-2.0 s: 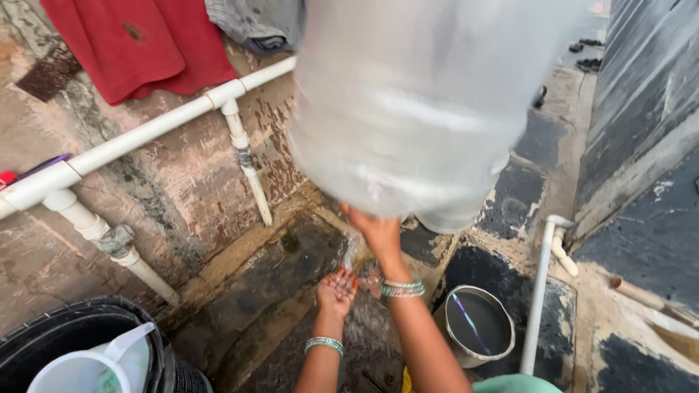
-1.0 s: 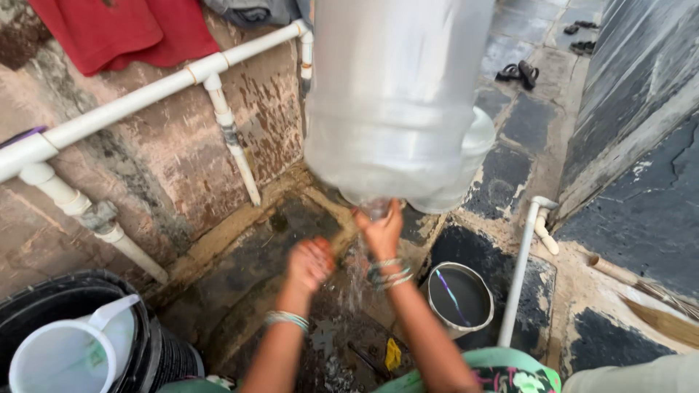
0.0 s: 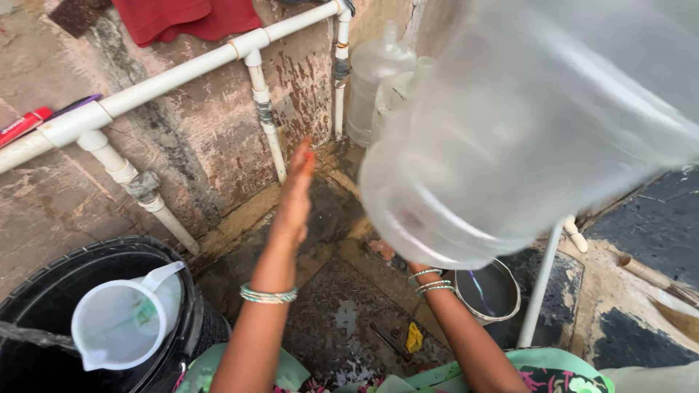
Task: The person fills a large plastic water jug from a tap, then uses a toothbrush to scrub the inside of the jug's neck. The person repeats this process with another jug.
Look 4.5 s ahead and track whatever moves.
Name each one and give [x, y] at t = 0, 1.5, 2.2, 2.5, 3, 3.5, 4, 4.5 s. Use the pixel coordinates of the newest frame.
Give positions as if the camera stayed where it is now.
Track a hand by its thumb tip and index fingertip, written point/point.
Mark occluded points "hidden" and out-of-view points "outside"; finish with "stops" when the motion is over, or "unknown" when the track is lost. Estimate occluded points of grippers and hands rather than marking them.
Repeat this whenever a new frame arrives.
large clear plastic water jug: [535, 115] [311, 123] [309, 141] [279, 125] [493, 123] [268, 131] [427, 133] [407, 106]
left hand: [308, 155]/[305, 139] [244, 168]/[273, 147] [233, 167]/[288, 153] [234, 162]/[278, 149] [270, 158]/[294, 155] [237, 177]/[286, 162] [282, 165]/[303, 150] [264, 160]/[300, 143]
right hand: [384, 234]/[398, 212] [383, 231]/[404, 197] [395, 240]/[413, 197] [394, 219]/[416, 185] [402, 228]/[419, 202] [395, 223]/[412, 194] [410, 234]/[424, 210] [387, 237]/[401, 213]

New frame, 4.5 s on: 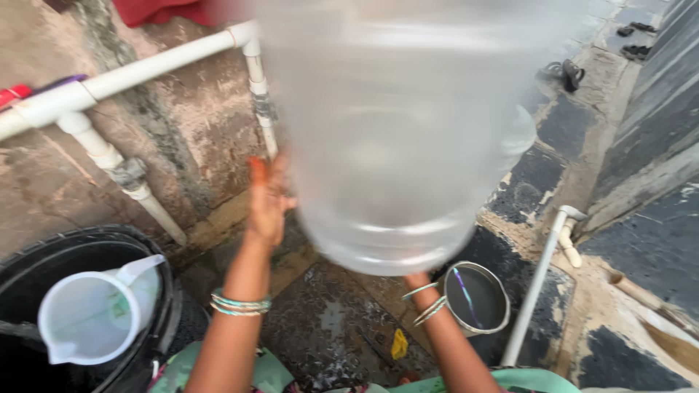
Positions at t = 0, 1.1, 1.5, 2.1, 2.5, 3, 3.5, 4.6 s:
large clear plastic water jug: [404, 109] [542, 132] [253, 116] [572, 165] [219, 126] [550, 128] [216, 108] [321, 98]
left hand: [248, 158]/[289, 142] [298, 178]/[322, 133] [203, 160]/[250, 137] [325, 213]/[344, 156] [234, 158]/[274, 138] [309, 192]/[337, 148] [232, 161]/[280, 136] [224, 154]/[271, 127]
right hand: [376, 243]/[392, 219] [385, 240]/[412, 209] [375, 246]/[402, 210] [370, 245]/[396, 215] [374, 244]/[397, 208] [388, 241]/[413, 215] [373, 234]/[403, 196] [382, 230]/[414, 201]

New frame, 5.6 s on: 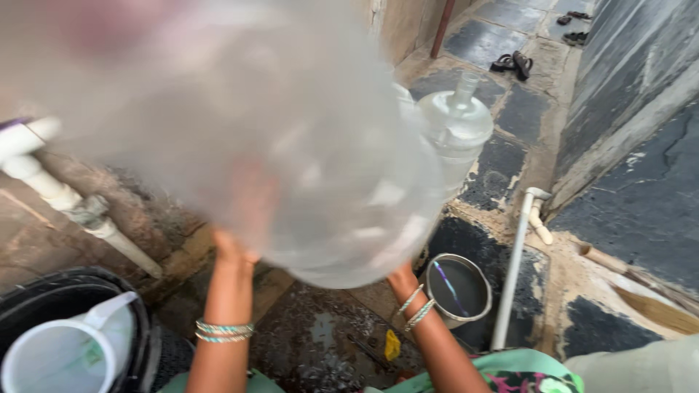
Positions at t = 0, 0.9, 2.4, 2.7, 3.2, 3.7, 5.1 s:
large clear plastic water jug: [251, 126] [225, 124] [366, 36] [331, 109] [312, 153] [352, 135] [404, 98]
left hand: [202, 186]/[254, 158] [201, 182]/[247, 159] [313, 246]/[327, 240] [326, 252]/[341, 246] [322, 248]/[339, 241] [318, 248]/[336, 240] [330, 247]/[356, 241]
right hand: [363, 239]/[384, 218] [368, 235]/[385, 214] [344, 204]/[359, 188] [329, 244]/[345, 231] [312, 261]/[330, 248] [313, 262]/[331, 249] [337, 236]/[343, 230]

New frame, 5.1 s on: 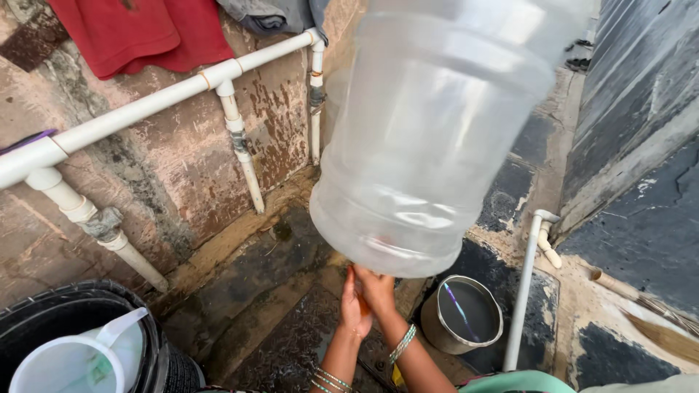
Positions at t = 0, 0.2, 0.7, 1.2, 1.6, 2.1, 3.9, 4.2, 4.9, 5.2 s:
large clear plastic water jug: [437, 126] [485, 147] [403, 253] [440, 191] [440, 175] [459, 156] [439, 194] stops
large clear plastic water jug: [655, 384] [655, 384] [655, 384] [655, 384] [655, 384] [655, 384] hidden hidden [347, 283] [340, 273]
left hand: [345, 269]/[371, 263] [334, 267]/[337, 247] [393, 250]/[379, 239] [439, 191]/[422, 161] [429, 212]/[420, 169] [431, 223]/[435, 192] [367, 284]/[371, 250] [379, 277]/[369, 230] [344, 245]/[310, 197] [357, 253]/[334, 201]
right hand: [354, 258]/[359, 251] [341, 261]/[342, 253] [395, 245]/[355, 245] [440, 194]/[403, 206] [454, 242]/[425, 227] [474, 204]/[448, 203] unknown

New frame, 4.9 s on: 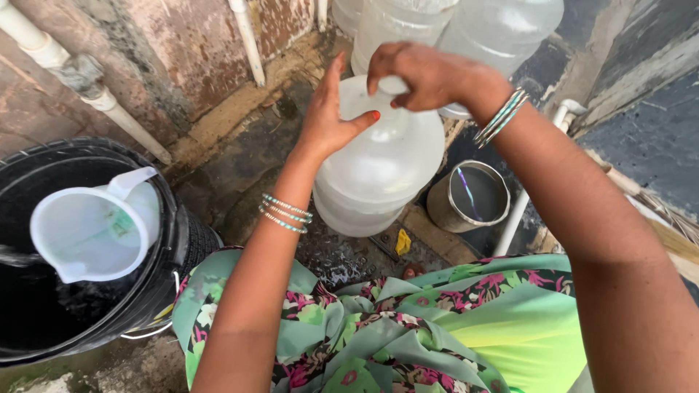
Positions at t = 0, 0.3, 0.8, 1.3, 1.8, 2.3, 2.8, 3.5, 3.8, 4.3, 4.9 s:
large clear plastic water jug: [377, 158] [364, 151] [367, 169] [391, 166] [392, 168] [388, 169] [383, 163] [405, 168] [410, 172] stops
handful of dark gravel: hidden hidden hidden hidden hidden hidden [480, 186] [562, 138] [587, 117] [587, 113] [591, 121]
left hand: [376, 115]/[340, 51] [388, 127]/[367, 60] [420, 122]/[380, 78] [451, 128]/[414, 92] [451, 127]/[416, 93] [453, 126]/[425, 94] [445, 126]/[421, 90] [498, 155]/[512, 104] [515, 161]/[537, 107] stops
right hand: [395, 104]/[374, 89] [420, 89]/[411, 70] [439, 193]/[448, 190] [433, 199]/[448, 191] [437, 217]/[445, 214] [448, 188]/[443, 188] [493, 169]/[488, 166] [574, 131]/[573, 129] [607, 103]/[588, 103] [600, 104]/[581, 99] [615, 110]/[602, 120]

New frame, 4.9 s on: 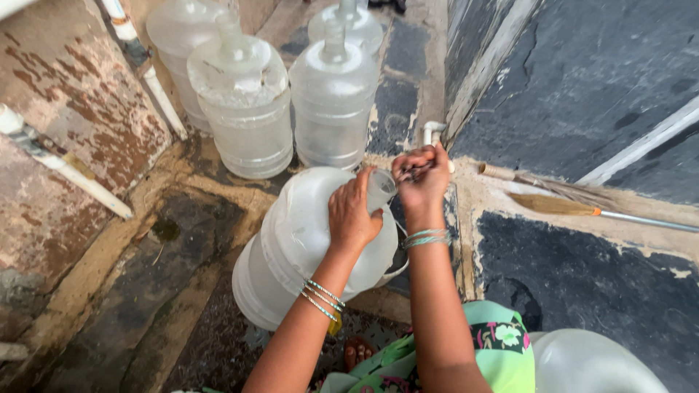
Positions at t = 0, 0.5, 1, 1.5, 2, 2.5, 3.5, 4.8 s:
large clear plastic water jug: [313, 246] [281, 236] [255, 234] [260, 235] [258, 235] [267, 235] [305, 237] [302, 242]
handful of dark gravel: [410, 172] [365, 192] [320, 211] [274, 230] hidden hidden hidden hidden
handful of dark gravel: hidden hidden hidden hidden hidden hidden [410, 187] [379, 159]
left hand: [381, 213]/[369, 168] [310, 227]/[288, 182] [271, 234]/[242, 195] [288, 240]/[262, 196] [284, 239]/[255, 197] [291, 230]/[262, 189] [351, 199]/[335, 157] [364, 205]/[346, 161]
right hand: [435, 146]/[428, 159] [348, 228]/[349, 237] [356, 246]/[362, 243] [358, 271]/[364, 272] [345, 257]/[349, 261] [361, 231]/[355, 235] [422, 171]/[418, 167] [411, 134]/[373, 143]

